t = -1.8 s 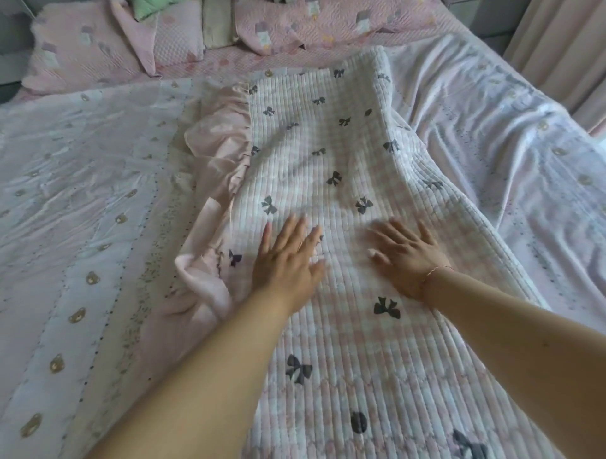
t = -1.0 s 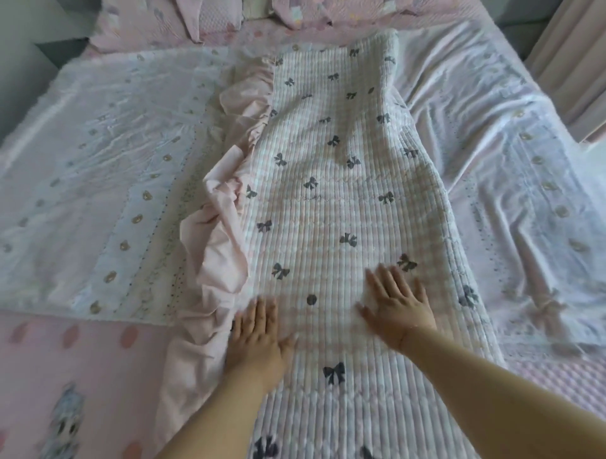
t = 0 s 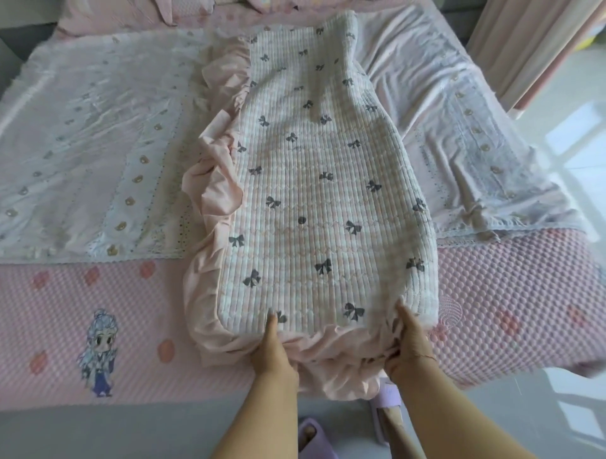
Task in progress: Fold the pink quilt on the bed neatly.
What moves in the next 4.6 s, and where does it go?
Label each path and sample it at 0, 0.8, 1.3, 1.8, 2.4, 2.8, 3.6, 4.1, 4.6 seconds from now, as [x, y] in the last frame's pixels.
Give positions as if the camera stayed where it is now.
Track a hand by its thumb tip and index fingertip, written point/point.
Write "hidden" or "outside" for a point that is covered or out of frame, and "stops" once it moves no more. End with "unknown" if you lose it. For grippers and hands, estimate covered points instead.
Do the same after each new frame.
pink checked quilt with bows and ruffle: [312, 180] [307, 180] [310, 198] [306, 181] [311, 188] [301, 188] [306, 200] [307, 180] [306, 178]
left hand: [275, 305]/[290, 327] [261, 312]/[273, 308] [243, 323]/[245, 326] [231, 119]/[234, 136] [270, 132]/[262, 130] [302, 151]/[294, 144] [274, 154]/[254, 144] [300, 184]/[282, 186] [270, 211]/[286, 239]
right hand: [390, 302]/[378, 314] [429, 313]/[422, 324] [450, 336]/[424, 344] [411, 114]/[422, 113] [364, 109]/[364, 110] [383, 124]/[391, 110] [330, 162]/[326, 153] [325, 183]/[335, 174] [356, 205]/[351, 227]

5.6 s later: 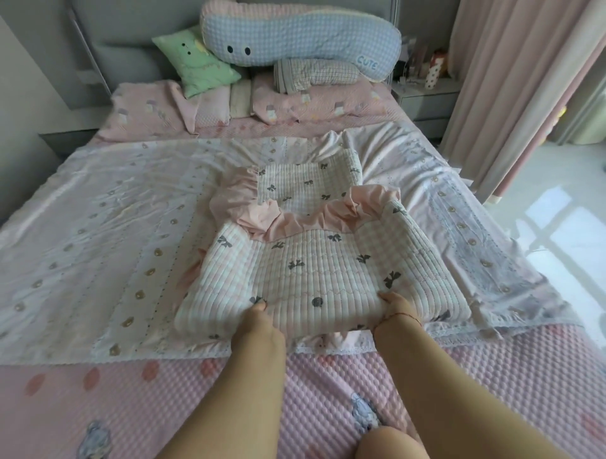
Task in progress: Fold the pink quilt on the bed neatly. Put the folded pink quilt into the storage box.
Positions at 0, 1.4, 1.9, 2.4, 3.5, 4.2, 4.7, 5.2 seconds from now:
pink checked quilt with bows and ruffle: [312, 256] hidden hidden [311, 248] [312, 267] [318, 267] [317, 256] [290, 261]

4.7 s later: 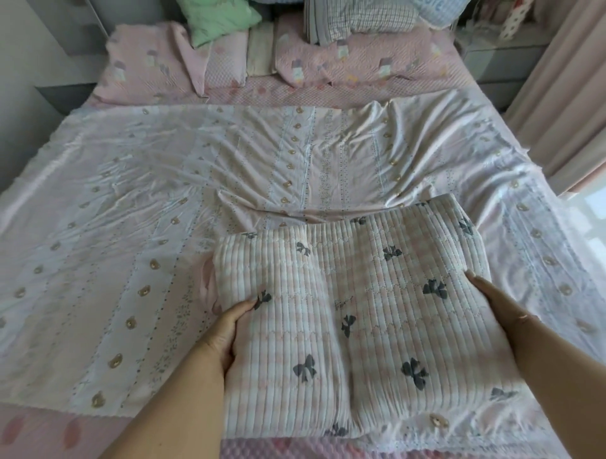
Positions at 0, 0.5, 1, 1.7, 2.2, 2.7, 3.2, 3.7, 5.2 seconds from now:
pink checked quilt with bows and ruffle: [355, 322] [327, 349] outside hidden hidden hidden hidden hidden outside
left hand: [267, 299]/[263, 299] [177, 352]/[189, 336] outside unknown
right hand: [457, 272]/[446, 284] [492, 313]/[462, 318] [319, 404]/[304, 385] unknown

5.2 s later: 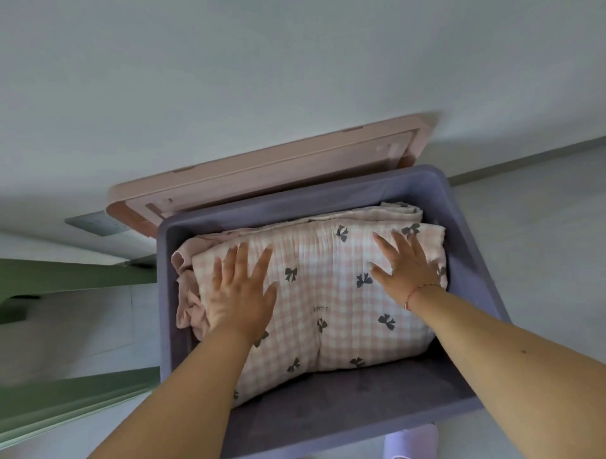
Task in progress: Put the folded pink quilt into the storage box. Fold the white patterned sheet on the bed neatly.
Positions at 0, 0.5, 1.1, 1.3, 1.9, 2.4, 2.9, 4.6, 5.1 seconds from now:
left hand: [274, 277]/[259, 241] [259, 268]/[250, 253] [269, 294]/[245, 270] [271, 289]/[247, 267] [301, 270]/[281, 261] [536, 147]/[473, 184] unknown
right hand: [369, 263]/[375, 232] [333, 251]/[339, 238] [359, 255]/[371, 234] [355, 253]/[368, 235] [326, 256]/[336, 246] outside/[600, 190] unknown

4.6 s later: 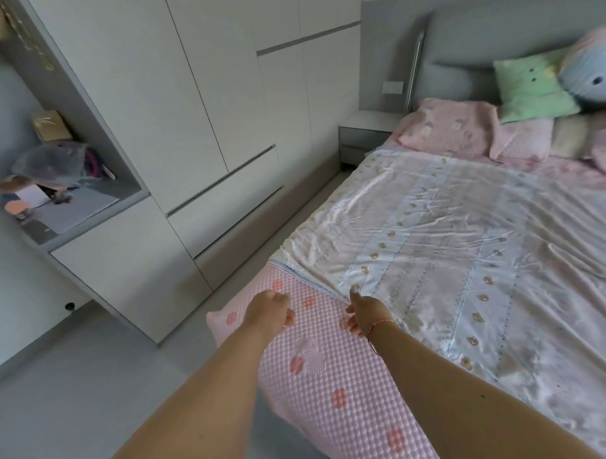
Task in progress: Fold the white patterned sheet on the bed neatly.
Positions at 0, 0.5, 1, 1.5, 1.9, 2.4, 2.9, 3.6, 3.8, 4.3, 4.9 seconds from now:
white patterned sheet: [502, 260] [502, 260] [502, 260] [368, 218] [363, 212] [363, 205] [365, 206] [376, 207] [385, 211] [406, 205] [473, 222]
left hand: [286, 296]/[290, 305] [287, 256]/[289, 257] [275, 259]/[276, 256] [281, 251]/[284, 253] [278, 227]/[280, 228] [307, 236]/[311, 240] [298, 227]/[304, 234] [290, 206]/[293, 211] [286, 198]/[289, 202] [322, 178]/[320, 185] [379, 203]/[377, 208]
right hand: [349, 292]/[345, 312] [347, 254]/[341, 266] [330, 255]/[322, 266] [316, 260]/[307, 272] [318, 256]/[310, 265] [316, 229]/[311, 238] [309, 231]/[306, 238] [316, 243]/[315, 245] [323, 237]/[321, 242] [352, 229]/[345, 235] [413, 215]/[400, 223]

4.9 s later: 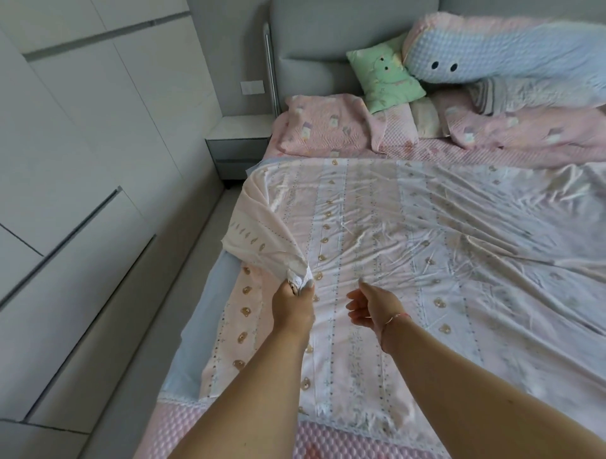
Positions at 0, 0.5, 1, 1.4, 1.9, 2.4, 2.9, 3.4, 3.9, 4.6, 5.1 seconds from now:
white patterned sheet: [445, 279] [475, 289] [495, 267] [494, 267] [474, 273] [504, 250] outside outside outside outside outside
left hand: [307, 277]/[305, 282] [361, 321]/[362, 340] [411, 344]/[409, 351] [416, 368]/[410, 317] [396, 374]/[405, 326] [481, 346]/[479, 332] outside outside outside outside outside
right hand: [358, 280]/[347, 300] [348, 262]/[328, 291] [387, 282]/[379, 329] [394, 284]/[372, 306] [375, 297]/[372, 314] [463, 272]/[469, 280] outside outside outside outside outside

